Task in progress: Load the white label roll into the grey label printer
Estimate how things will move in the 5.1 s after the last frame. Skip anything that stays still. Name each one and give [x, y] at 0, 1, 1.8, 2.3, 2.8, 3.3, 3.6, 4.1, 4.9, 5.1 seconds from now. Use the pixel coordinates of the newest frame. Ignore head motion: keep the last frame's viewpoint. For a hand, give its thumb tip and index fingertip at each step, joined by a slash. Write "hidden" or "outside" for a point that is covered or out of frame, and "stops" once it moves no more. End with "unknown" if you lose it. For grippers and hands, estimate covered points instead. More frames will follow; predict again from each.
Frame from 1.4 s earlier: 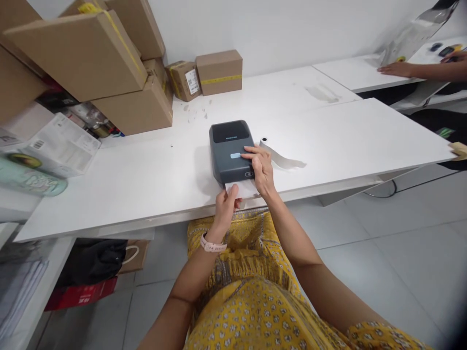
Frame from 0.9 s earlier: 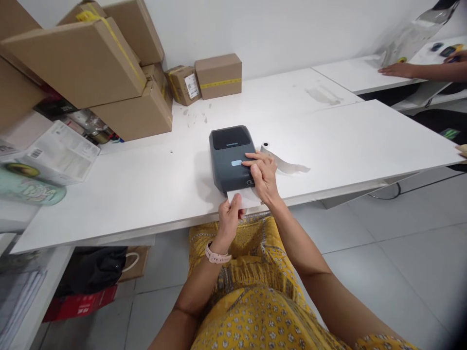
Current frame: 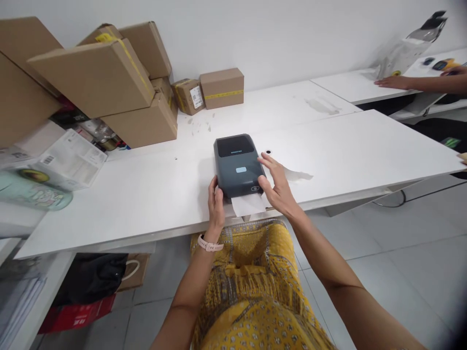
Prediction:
grey label printer lid: [238, 162] [238, 162] [239, 164] [239, 164] [237, 149] [230, 110] [229, 106] stops
large white label roll: hidden hidden hidden hidden hidden [233, 163] [233, 163] [233, 163] [249, 138] [267, 119]
left hand: [218, 187]/[216, 176] [223, 191]/[218, 175] [239, 197]/[216, 175] [240, 198]/[215, 174] [243, 200]/[218, 174] [224, 192]/[218, 174] [219, 188]/[219, 174] [224, 169]/[215, 149] [224, 168]/[209, 149] [224, 169]/[211, 150]
right hand: [258, 178]/[255, 160] [233, 183]/[235, 174] [245, 197]/[265, 165] [244, 201]/[264, 164] [270, 173]/[267, 144] [243, 111]/[256, 77] [235, 105]/[251, 75] [234, 146]/[232, 130] [255, 155]/[241, 132] [261, 131]/[263, 111]

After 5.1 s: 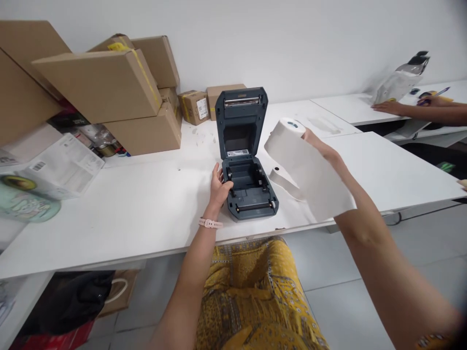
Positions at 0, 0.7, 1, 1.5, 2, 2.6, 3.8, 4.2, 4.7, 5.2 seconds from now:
grey label printer lid: [241, 121] [241, 121] [241, 121] [241, 121] [241, 121] [241, 121] [241, 121] [241, 121] [241, 121] [249, 166]
large white label roll: [285, 139] [266, 158] stops
small white paper roll: [275, 173] [275, 173] [275, 173] [266, 162] [246, 185] stops
left hand: [233, 184]/[218, 163] [233, 184]/[219, 162] [233, 184]/[219, 162] [233, 184]/[219, 162] [234, 183]/[222, 164] [237, 183]/[228, 166] [236, 184]/[230, 166] [237, 182]/[230, 166] [252, 207]/[225, 184] [252, 220]/[229, 191]
right hand: [278, 150]/[277, 129] [267, 167]/[264, 150] [281, 171]/[276, 164] [266, 173]/[251, 163] [241, 186]/[234, 185] [240, 186]/[238, 189] [246, 217]/[240, 200] [246, 222]/[237, 207] [271, 88]/[262, 81] [281, 170]/[260, 160]

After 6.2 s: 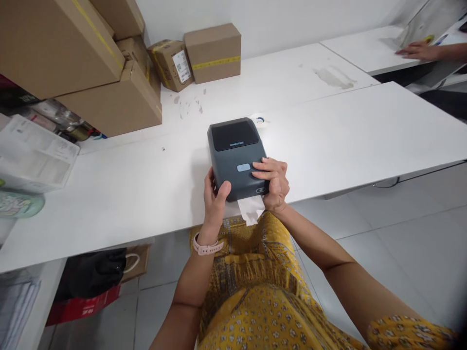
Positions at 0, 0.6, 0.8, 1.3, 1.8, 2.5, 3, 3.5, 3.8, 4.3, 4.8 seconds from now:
grey label printer lid: [239, 157] [238, 162] [238, 162] [238, 162] [238, 162] [230, 100] stops
small white paper roll: [236, 162] [236, 162] [236, 162] [236, 162] [236, 162] [236, 162] [236, 162] [235, 160] [233, 159] [288, 152] [275, 157]
left hand: [228, 180]/[218, 165] [253, 202]/[247, 220] [258, 205]/[250, 220] [251, 207]/[250, 222] [204, 197]/[213, 193] [224, 151]/[207, 132] [224, 162]/[210, 134] [218, 165]/[212, 132] [217, 164]/[209, 125] stops
right hand: [275, 180]/[250, 176] [273, 177]/[251, 178] [275, 177]/[251, 177] [259, 176]/[241, 171] [244, 183]/[240, 174] [249, 83]/[256, 32] [238, 155]/[228, 156] [237, 164]/[226, 159] [238, 165]/[223, 155] [285, 163]/[287, 151] [284, 141]/[283, 121]

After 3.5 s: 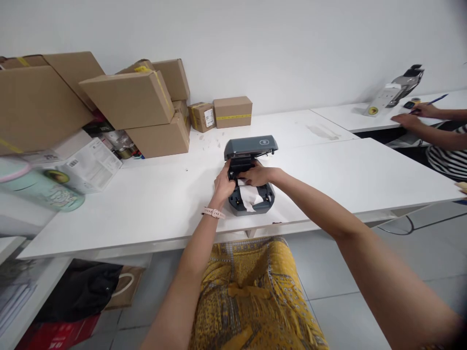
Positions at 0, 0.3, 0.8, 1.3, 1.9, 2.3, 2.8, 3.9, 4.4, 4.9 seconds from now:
grey label printer lid: [250, 149] [250, 149] [250, 149] [250, 149] [250, 149] [250, 149] [238, 129] [241, 130] [241, 130] [248, 154]
large white label roll: [265, 158] [265, 158] [265, 158] [265, 158] [276, 154] [261, 166] [250, 149] [242, 175] stops
small white paper roll: [244, 182] [243, 179] [287, 178] [278, 182] stops
left hand: [231, 183]/[229, 158] [230, 182]/[228, 154] [231, 181]/[228, 154] [231, 182]/[228, 156] [232, 182]/[228, 156] [231, 183]/[228, 158] [233, 182]/[222, 162] [230, 182]/[225, 163] [231, 183]/[226, 162] [223, 186]/[217, 183]
right hand: [246, 184]/[237, 180] [247, 183]/[236, 175] [284, 185]/[286, 177] [284, 170]/[283, 157] [274, 153]/[274, 143] [267, 181]/[252, 160] [254, 161]/[246, 140] [237, 185]/[231, 170] [260, 86]/[255, 83] [279, 151]/[263, 141]

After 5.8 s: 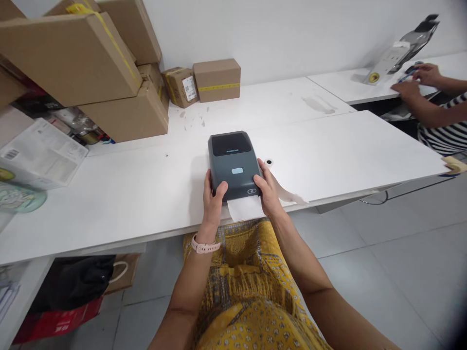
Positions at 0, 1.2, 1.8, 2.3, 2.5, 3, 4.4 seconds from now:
grey label printer lid: [235, 164] [233, 164] [233, 164] [234, 164] [235, 164] [233, 129] [221, 100]
left hand: [225, 180]/[213, 167] [242, 207]/[236, 220] [198, 190]/[205, 191] [211, 190]/[210, 175] [212, 191]/[210, 175] [204, 155]/[194, 139] [217, 168]/[203, 148]
right hand: [253, 175]/[256, 157] [251, 176]/[240, 173] [232, 175]/[236, 179] [264, 189]/[259, 170] [265, 188]/[260, 169] [265, 135]/[259, 108] [231, 171]/[219, 155]

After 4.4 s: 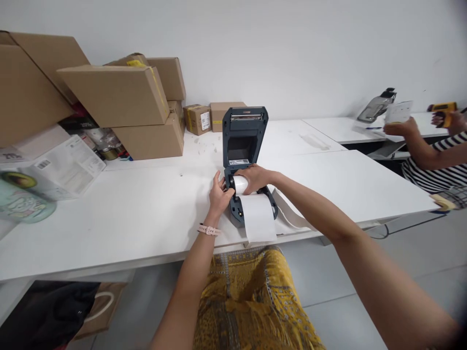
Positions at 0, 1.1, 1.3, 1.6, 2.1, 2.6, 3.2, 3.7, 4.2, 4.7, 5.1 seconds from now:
large white label roll: [244, 184] [268, 174] stops
small white paper roll: [276, 193] [276, 193] [276, 193] [277, 192] [246, 186] [247, 192] stops
left hand: [233, 191]/[219, 172] [233, 191]/[220, 172] [234, 191]/[221, 172] [234, 191]/[221, 172] [235, 190]/[227, 172] [238, 189]/[225, 172] [240, 190]/[232, 173] [238, 191]/[232, 173] [239, 190]/[231, 172] [235, 185]/[227, 172] [205, 128]/[211, 126]
right hand: [245, 194]/[234, 179] [267, 179]/[265, 165] [282, 182]/[276, 174] [276, 195]/[272, 190] [248, 189]/[239, 183] [245, 193]/[243, 194] [247, 198]/[241, 196] [252, 207]/[241, 198] [251, 215]/[243, 203] [251, 246]/[247, 222] [303, 156]/[289, 144]

